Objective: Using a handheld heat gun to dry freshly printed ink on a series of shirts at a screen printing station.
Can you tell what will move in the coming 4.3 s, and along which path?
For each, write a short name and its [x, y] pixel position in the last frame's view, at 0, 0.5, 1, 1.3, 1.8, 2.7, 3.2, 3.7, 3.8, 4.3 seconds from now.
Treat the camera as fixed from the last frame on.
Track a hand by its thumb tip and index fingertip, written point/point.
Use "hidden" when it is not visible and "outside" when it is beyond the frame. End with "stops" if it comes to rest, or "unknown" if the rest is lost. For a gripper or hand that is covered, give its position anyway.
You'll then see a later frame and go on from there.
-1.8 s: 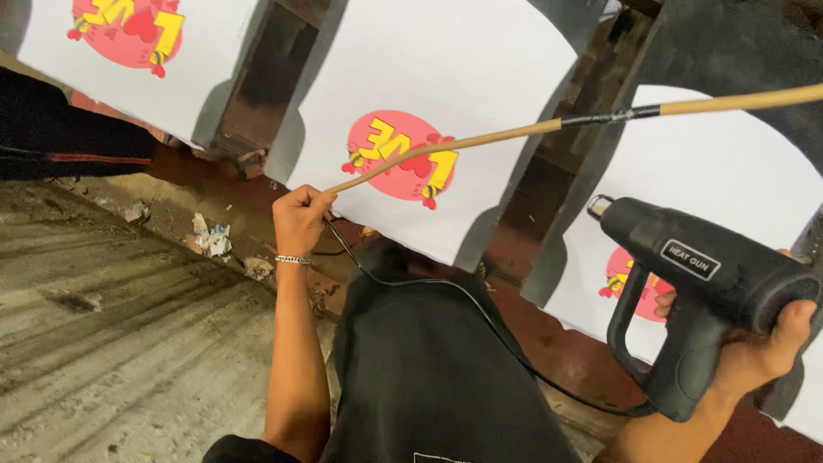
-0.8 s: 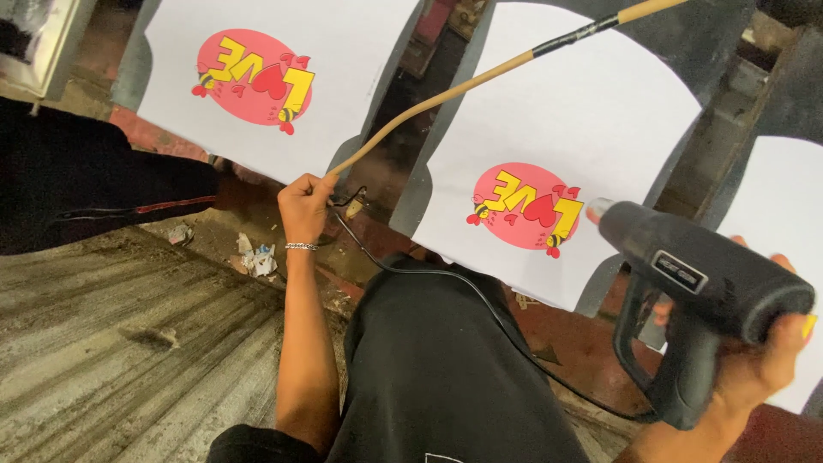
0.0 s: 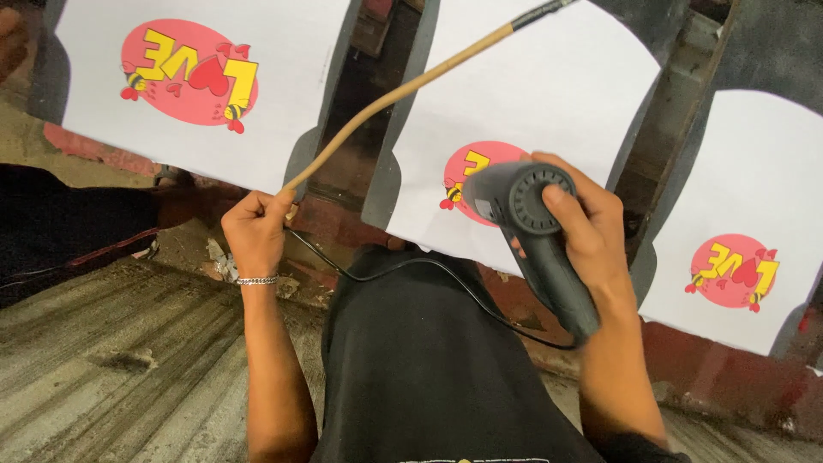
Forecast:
black heat gun: [530, 221] [517, 231] [539, 216] [527, 206] [541, 233] [571, 202] [570, 202] [606, 192] [603, 226] [609, 219]
tan power cable with black tape: [431, 75] [447, 63] [435, 69] [420, 72] [448, 73] [446, 69] [418, 76] [429, 72] stops
left hand: [293, 187]/[289, 213] [283, 195]/[274, 228] [283, 194]/[281, 225] [282, 195]/[278, 222] [284, 198]/[276, 230] [284, 197]/[279, 229] [281, 193]/[279, 222] [297, 191]/[294, 218] [298, 191]/[295, 218] [309, 188]/[301, 217]
right hand: [542, 196]/[523, 163] [541, 194]/[515, 175] [557, 187]/[533, 164] [552, 182]/[528, 153] [562, 191]/[534, 174] [600, 172]/[578, 152] [619, 145]/[600, 143] [625, 161]/[603, 183] [634, 177]/[611, 205] [634, 194]/[607, 224]

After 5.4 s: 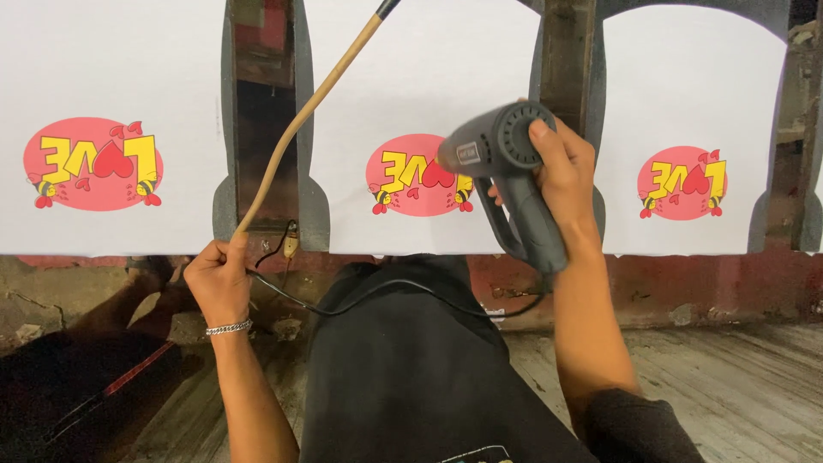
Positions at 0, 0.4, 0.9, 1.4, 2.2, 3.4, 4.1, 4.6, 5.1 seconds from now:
black heat gun: [508, 161] [483, 138] [529, 157] [528, 163] [534, 204] [464, 220] [414, 214] [478, 182] [448, 144]
tan power cable with black tape: [319, 95] [316, 98] [327, 101] [328, 96] [321, 106] [303, 127] [314, 118] [335, 86] [339, 72]
left hand: [242, 229]/[244, 261] [238, 234]/[243, 270] [249, 232]/[251, 261] [253, 228]/[255, 258] [262, 219]/[268, 253] [254, 228]/[256, 262] [233, 251]/[239, 282] [234, 254]/[236, 290] [231, 255]/[234, 291]
right hand: [529, 117]/[503, 138] [511, 92]/[494, 109] [528, 106]/[509, 138] [540, 110]/[518, 142] [558, 188]/[535, 163] [479, 183]/[465, 155] [406, 176]/[390, 150] [486, 140]/[475, 126] [461, 100]/[447, 91]

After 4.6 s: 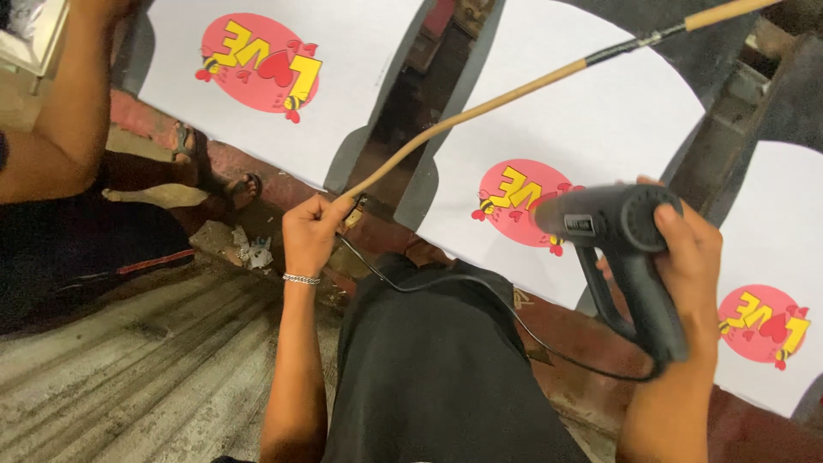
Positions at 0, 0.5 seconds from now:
black heat gun: [620, 238] [608, 192]
right hand: [660, 205]/[637, 187] [655, 160]/[628, 145]

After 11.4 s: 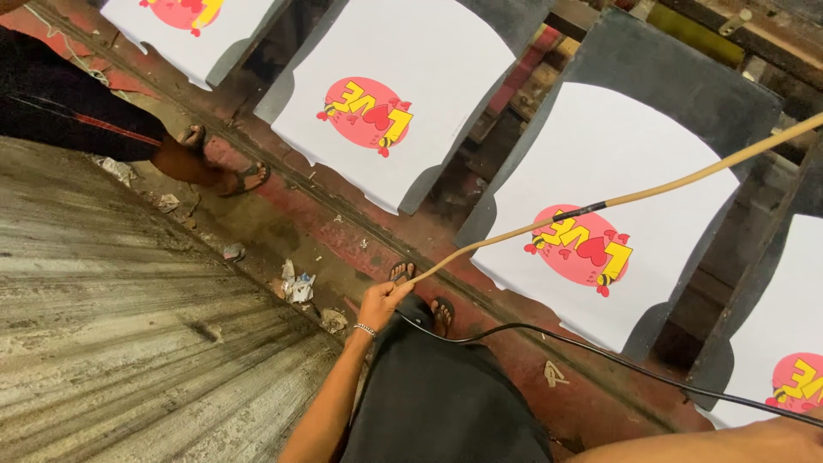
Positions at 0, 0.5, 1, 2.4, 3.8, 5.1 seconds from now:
black heat gun: hidden hidden [599, 175] [335, 69] [353, 50] [347, 22]
tan power cable with black tape: [566, 216] [536, 184] [424, 135] [350, 54] [353, 53] [368, 61]
left hand: [410, 287]/[395, 304] [375, 261]/[366, 278] [264, 178]/[258, 192] [233, 75]/[227, 97] [243, 80]/[235, 99] [231, 81]/[225, 102]

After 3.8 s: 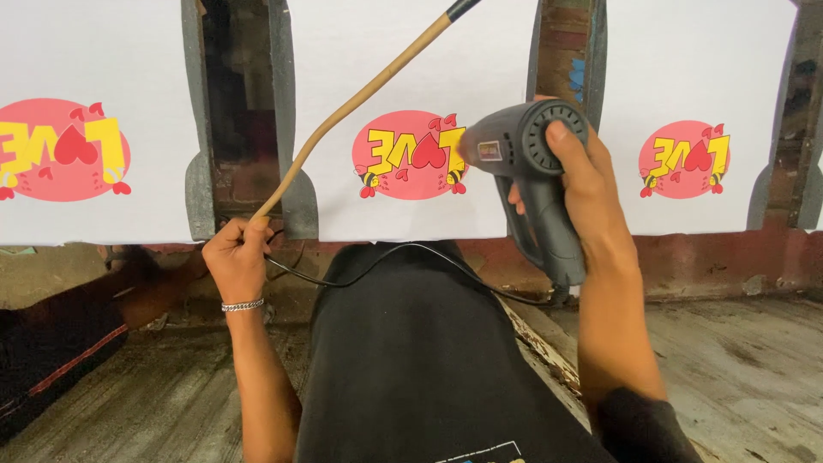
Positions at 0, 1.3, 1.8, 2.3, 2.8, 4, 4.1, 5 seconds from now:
black heat gun: [534, 165] [513, 133] [510, 114] [488, 151] [432, 159] [405, 138] [411, 154] [401, 219]
tan power cable with black tape: [366, 90] [391, 89] [390, 84] [390, 92] [381, 98] [369, 102] stops
left hand: [267, 212]/[270, 237] [254, 223]/[260, 249] [258, 221]/[260, 245] [246, 232]/[251, 255] [233, 243]/[241, 265] [218, 251]/[225, 272] stops
right hand: [554, 117]/[525, 129] [519, 82]/[509, 110] [527, 65]/[513, 98] [482, 97]/[473, 124] [436, 109]/[426, 136] [391, 82]/[398, 115] [390, 101]/[397, 131] [386, 193]/[360, 164]

